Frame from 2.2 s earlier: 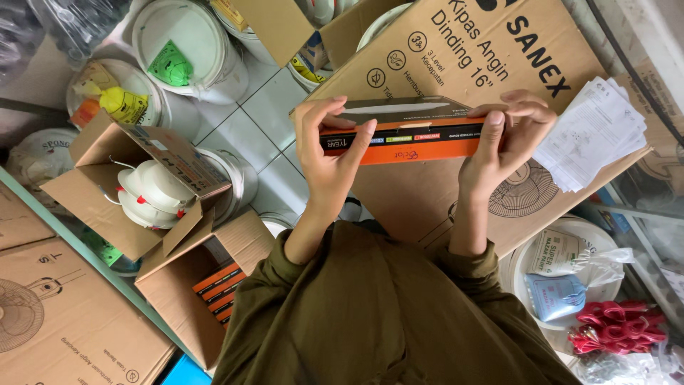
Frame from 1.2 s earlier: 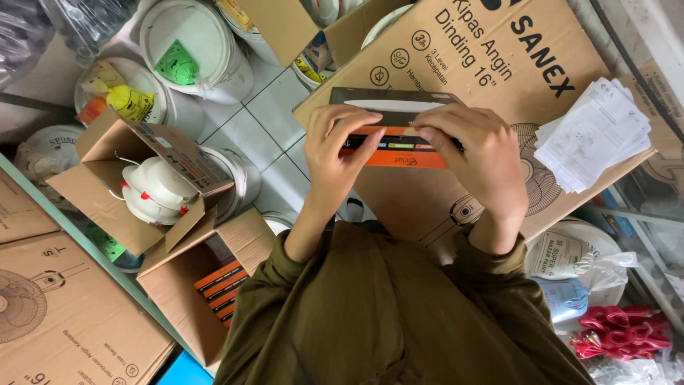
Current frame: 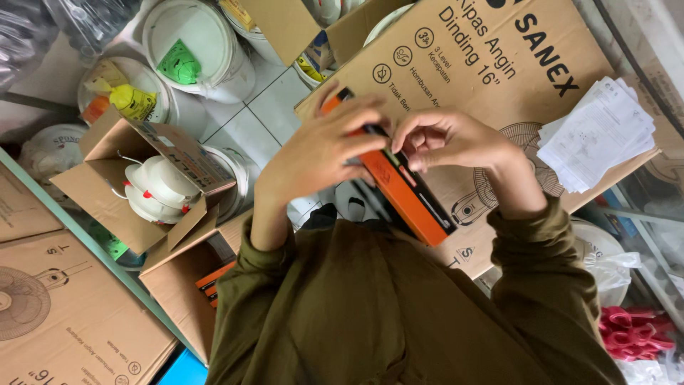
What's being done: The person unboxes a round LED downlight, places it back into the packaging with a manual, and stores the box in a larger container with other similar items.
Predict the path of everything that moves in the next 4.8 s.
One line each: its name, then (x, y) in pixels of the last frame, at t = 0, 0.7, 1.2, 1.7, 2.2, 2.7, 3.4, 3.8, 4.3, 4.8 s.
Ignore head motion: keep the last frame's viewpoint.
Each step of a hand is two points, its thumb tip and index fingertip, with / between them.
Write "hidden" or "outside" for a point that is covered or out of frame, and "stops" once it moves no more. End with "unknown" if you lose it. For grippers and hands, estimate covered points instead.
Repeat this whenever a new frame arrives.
orange and black closed downlight box: (387, 171) (386, 141) (385, 152) (390, 139) (394, 140) (388, 137) (393, 136) stops
left hand: (366, 179)/(391, 142) (378, 138)/(404, 82) (391, 145)/(422, 95) (359, 169)/(361, 125) (350, 155)/(358, 134) (353, 167)/(365, 133) (357, 163)/(369, 135) (358, 157)/(369, 128) (371, 174)/(375, 138) (373, 180)/(383, 145)
right hand: (417, 166)/(400, 152) (384, 176)/(395, 167) (389, 168)/(405, 172) (407, 160)/(404, 165) (407, 155)/(404, 160) (399, 150)/(400, 152) (396, 143)/(415, 143) (396, 154)/(394, 146) (393, 154)/(403, 155) (402, 165)/(413, 152)

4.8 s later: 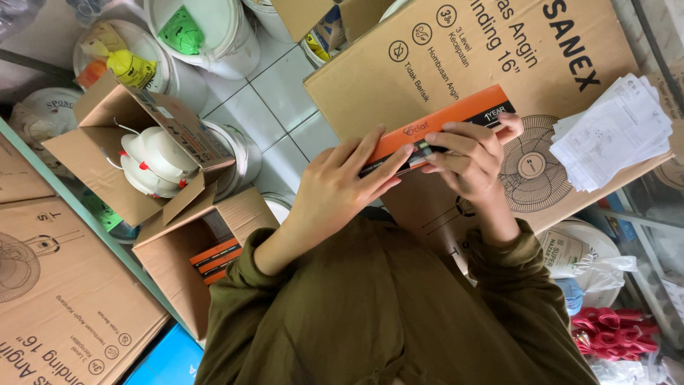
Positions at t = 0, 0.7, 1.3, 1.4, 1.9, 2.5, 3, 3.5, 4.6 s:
orange and black closed downlight box: (422, 137) (431, 150) (416, 140) (414, 145) (226, 171) (86, 170) (116, 130) (125, 116) (113, 120)
left hand: (393, 180)/(411, 145) (398, 185)/(415, 163) (343, 189)/(320, 142) (331, 205)/(309, 159) (110, 260)/(60, 237) (55, 220)/(61, 220) (130, 185)/(72, 184) (149, 185)/(94, 175) (124, 178)/(72, 184)
right hand: (421, 166)/(435, 154) (458, 169)/(494, 106) (447, 173)/(473, 117) (438, 182)/(468, 124) (183, 212)/(142, 178) (60, 192)/(49, 164) (96, 158)/(86, 136) (101, 141)/(83, 120) (98, 151)/(85, 129)

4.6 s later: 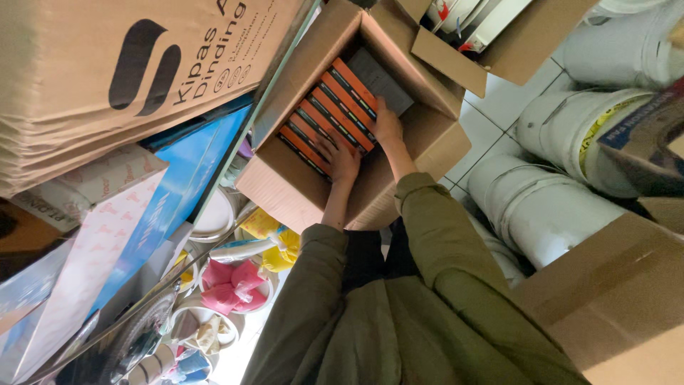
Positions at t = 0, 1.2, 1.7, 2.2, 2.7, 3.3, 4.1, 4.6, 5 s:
orange and black closed downlight box: (366, 86) (354, 118) (357, 196) (357, 196) (357, 196) hidden hidden hidden hidden
left hand: (360, 149)/(327, 126) (372, 167)/(341, 143) (495, 257)/(490, 226) (650, 320)/(661, 293) outside outside outside outside outside
right hand: (370, 120)/(377, 98) (363, 145)/(374, 120) (532, 281)/(531, 263) outside outside outside outside outside outside

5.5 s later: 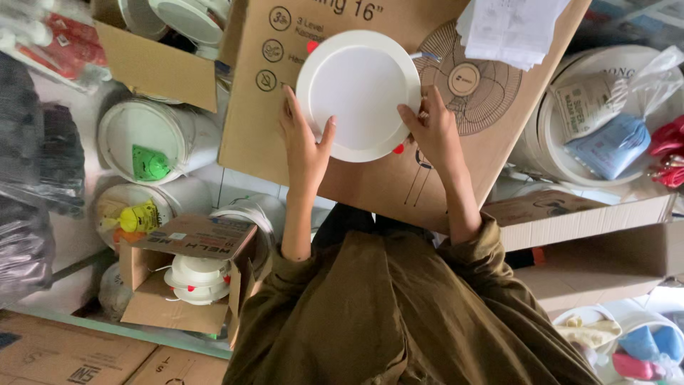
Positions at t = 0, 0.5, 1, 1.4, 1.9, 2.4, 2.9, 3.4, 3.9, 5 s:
round white LED downlight: (358, 96) (436, 28) stops
stack of flat orange and black boxes: (524, 258) (524, 258) (524, 258) (558, 207) (547, 204) (545, 208) (623, 216) (599, 217) outside outside
left hand: (335, 119)/(284, 88) (451, 166)/(464, 148) (525, 256)/(539, 239) (555, 199)/(561, 170) (529, 186)/(536, 170) (525, 184)/(536, 177) (578, 222)/(594, 199) (576, 189)/(596, 145) (566, 114)/(549, 47) outside
right hand: (400, 105)/(416, 100) (522, 159)/(544, 140) (593, 245)/(605, 242) (540, 190)/(550, 187) (538, 166)/(545, 181) (554, 175)/(569, 187) (633, 225)/(665, 228) (530, 297)/(512, 282) outside outside

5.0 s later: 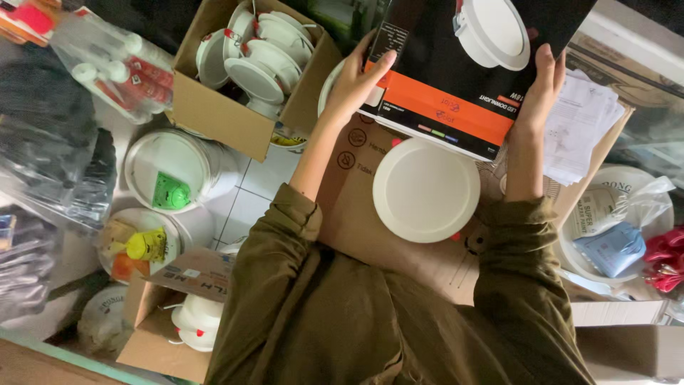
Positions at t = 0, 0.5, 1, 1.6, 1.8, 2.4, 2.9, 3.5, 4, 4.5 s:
round white LED downlight: (425, 189) (425, 189) (425, 189) (425, 189) (425, 189) (425, 189) (425, 189) (465, 176) (512, 220) (512, 220)
stack of flat orange and black boxes: (465, 59) (456, 24) (422, 25) (434, 14) (459, 14) (595, 12) stops
orange and black folding downlight box: hidden hidden hidden hidden (460, 30) (388, 140) (375, 151) (360, 188) (422, 172) (416, 170)
left hand: (392, 57)/(383, 32) (381, 39)/(366, 18) (347, 64)/(325, 40) (355, 47)/(334, 20) (362, 51)/(338, 13) (325, 180)/(321, 176) (315, 185)/(303, 165) (301, 179)/(299, 153) (318, 159)/(315, 134) (304, 228)/(349, 164)
right hand: (546, 50)/(542, 30) outside (481, 28)/(478, 9) (501, 14)/outside (526, 22)/outside (467, 149)/(515, 101) (436, 197)/(443, 161) (478, 162)/(488, 138) (456, 198)/(492, 135) (473, 163)/(484, 112)

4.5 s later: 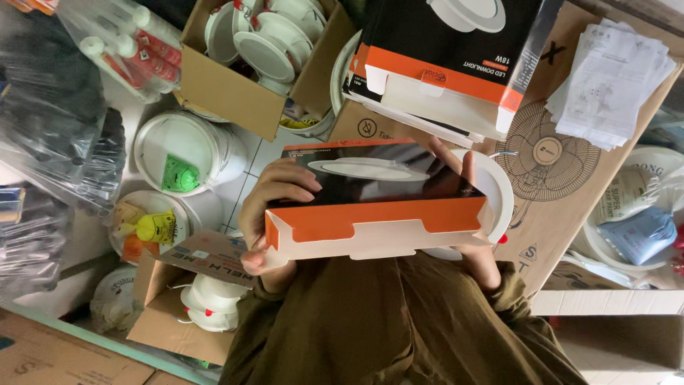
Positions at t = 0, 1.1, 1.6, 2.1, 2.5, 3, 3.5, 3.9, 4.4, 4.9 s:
orange and black folding downlight box: (374, 198) (402, 188) (416, 170) (416, 193) (405, 180) (403, 178) (401, 176) (388, 182) (390, 170) (390, 167)
left hand: (248, 257)/(304, 191) (306, 192)/(301, 158) (374, 194)/(328, 145) (373, 211)/(335, 171) (338, 198)/(332, 182) (327, 175)/(302, 157) (343, 179)/(311, 173) (345, 214)/(307, 229) (353, 210)/(326, 234) (354, 205)/(333, 193)
right hand: (434, 191)/(447, 141) (528, 200)/(476, 163) (542, 149)/(527, 126) (516, 190)/(491, 182) (512, 176)/(474, 152) (541, 169)/(493, 144) (484, 193)/(474, 175) (452, 192)/(472, 151) (461, 174)/(480, 156) (459, 163)/(475, 160)

